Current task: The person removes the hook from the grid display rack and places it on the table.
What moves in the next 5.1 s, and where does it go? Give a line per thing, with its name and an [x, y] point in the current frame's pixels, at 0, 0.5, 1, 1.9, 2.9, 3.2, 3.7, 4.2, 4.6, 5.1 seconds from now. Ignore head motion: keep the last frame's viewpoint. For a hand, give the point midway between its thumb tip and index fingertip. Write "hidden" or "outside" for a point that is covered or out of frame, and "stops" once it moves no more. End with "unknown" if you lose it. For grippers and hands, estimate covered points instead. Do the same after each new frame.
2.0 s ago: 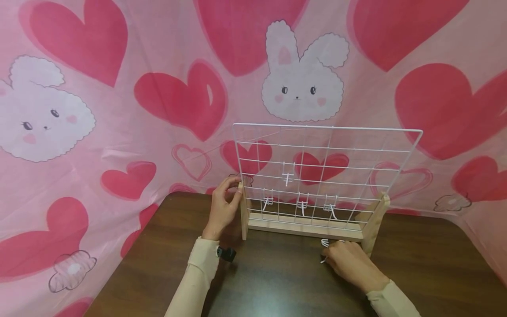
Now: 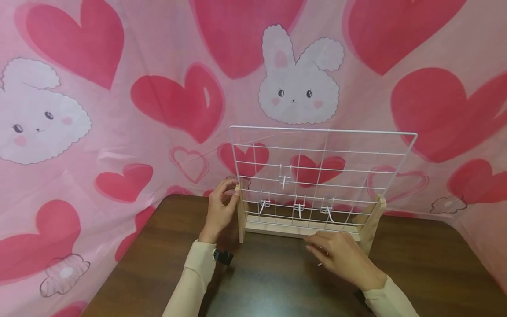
right hand: [306, 247] [299, 229] [298, 214] [286, 194] [278, 189] [280, 188] [281, 187] [281, 186] [280, 192] [278, 200]

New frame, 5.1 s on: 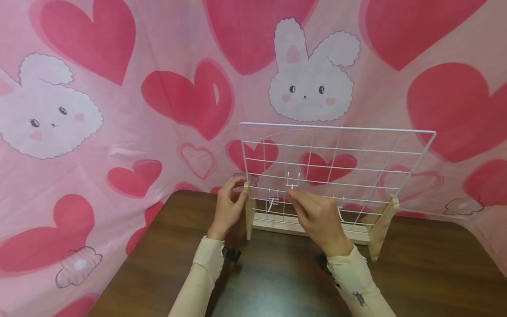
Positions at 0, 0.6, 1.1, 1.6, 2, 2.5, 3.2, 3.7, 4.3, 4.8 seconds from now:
white metal hook: [292, 183] [288, 201] [290, 210] [292, 216] [295, 222] [300, 227] [305, 231] [307, 234] stops
right hand: [288, 199] [283, 214] [287, 223] [291, 231] [293, 235] [300, 240] [309, 246] [312, 248] [315, 252] [315, 252]

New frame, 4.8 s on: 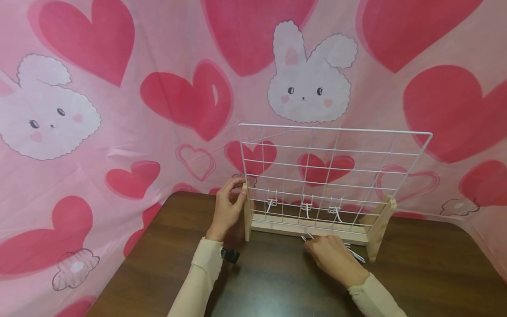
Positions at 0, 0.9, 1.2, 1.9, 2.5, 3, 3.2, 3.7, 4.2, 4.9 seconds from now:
white metal hook: [307, 237] [309, 241] [309, 241] [309, 243] [308, 244] [312, 248] stops
right hand: [314, 253] [311, 258] [311, 259] [311, 261] [311, 262] [309, 262] [311, 258] [322, 252] [327, 241] [338, 230]

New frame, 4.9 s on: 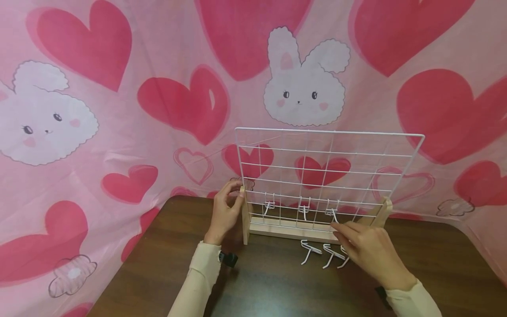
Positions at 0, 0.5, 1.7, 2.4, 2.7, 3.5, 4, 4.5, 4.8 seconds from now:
white metal hook: [332, 211] [332, 211] [332, 211] [332, 210] [332, 210] [324, 219] [315, 227] [305, 236] [300, 238]
right hand: [335, 231] [340, 224] [337, 222] [337, 220] [336, 221] [327, 231] [319, 237] [306, 243] [301, 243]

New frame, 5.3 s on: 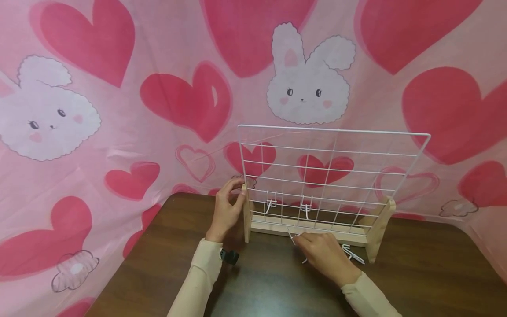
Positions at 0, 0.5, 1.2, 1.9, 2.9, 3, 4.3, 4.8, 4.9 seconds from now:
white metal hook: [295, 238] [291, 238] [290, 238] [287, 241] [289, 244] [289, 245] [292, 249] stops
right hand: [296, 243] [297, 247] [299, 248] [292, 252] [292, 257] [293, 257] [299, 252] [307, 237] [308, 233]

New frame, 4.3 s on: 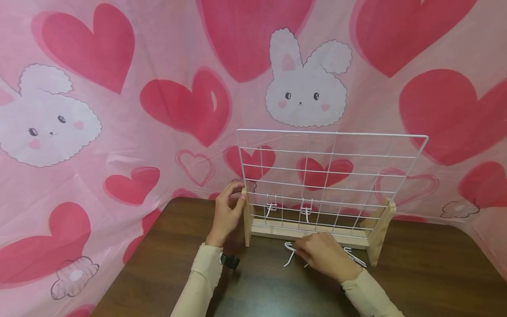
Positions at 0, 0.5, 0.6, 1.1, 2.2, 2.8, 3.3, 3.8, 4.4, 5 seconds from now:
white metal hook: [306, 211] [306, 211] [306, 211] [306, 211] [306, 210] [308, 208] [305, 209] [295, 215] [282, 227] [273, 233]
right hand: [299, 255] [307, 240] [308, 236] [314, 224] [306, 218] [310, 217] [307, 219] [296, 226] [284, 236] [280, 243]

